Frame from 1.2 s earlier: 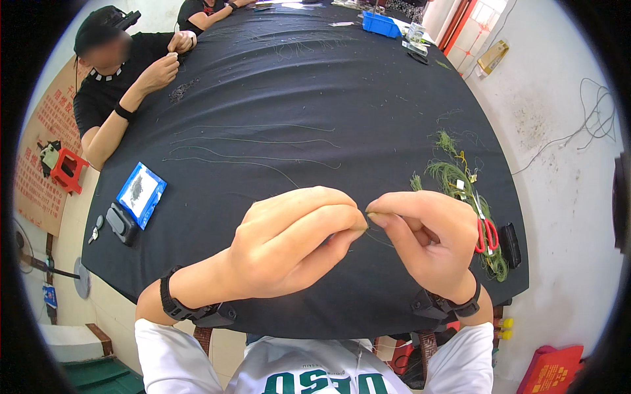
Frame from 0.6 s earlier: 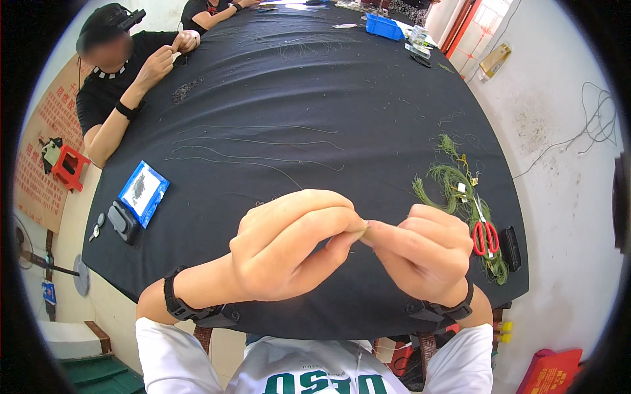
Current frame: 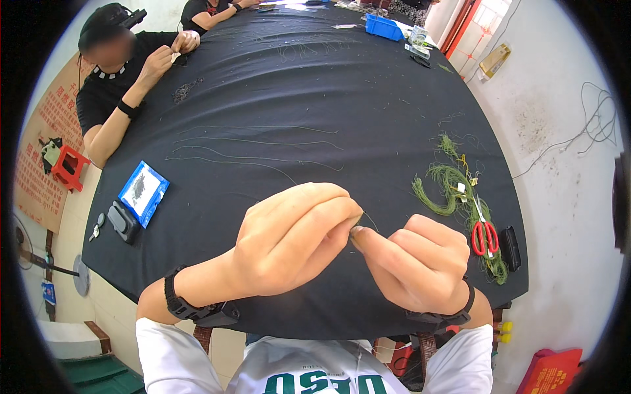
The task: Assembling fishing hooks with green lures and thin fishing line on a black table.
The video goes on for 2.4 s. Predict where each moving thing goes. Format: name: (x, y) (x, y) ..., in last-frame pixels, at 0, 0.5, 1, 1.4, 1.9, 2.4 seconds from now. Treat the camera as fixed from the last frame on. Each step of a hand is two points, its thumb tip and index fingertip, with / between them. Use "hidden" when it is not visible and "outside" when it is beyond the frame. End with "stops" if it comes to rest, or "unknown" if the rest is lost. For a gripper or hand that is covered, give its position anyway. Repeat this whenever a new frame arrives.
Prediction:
right hand: (379, 249)/(367, 231) (374, 230)/(376, 216) (384, 217)/(384, 206) (380, 229)/(382, 216) (385, 226)/(390, 212) (385, 224)/(388, 210)

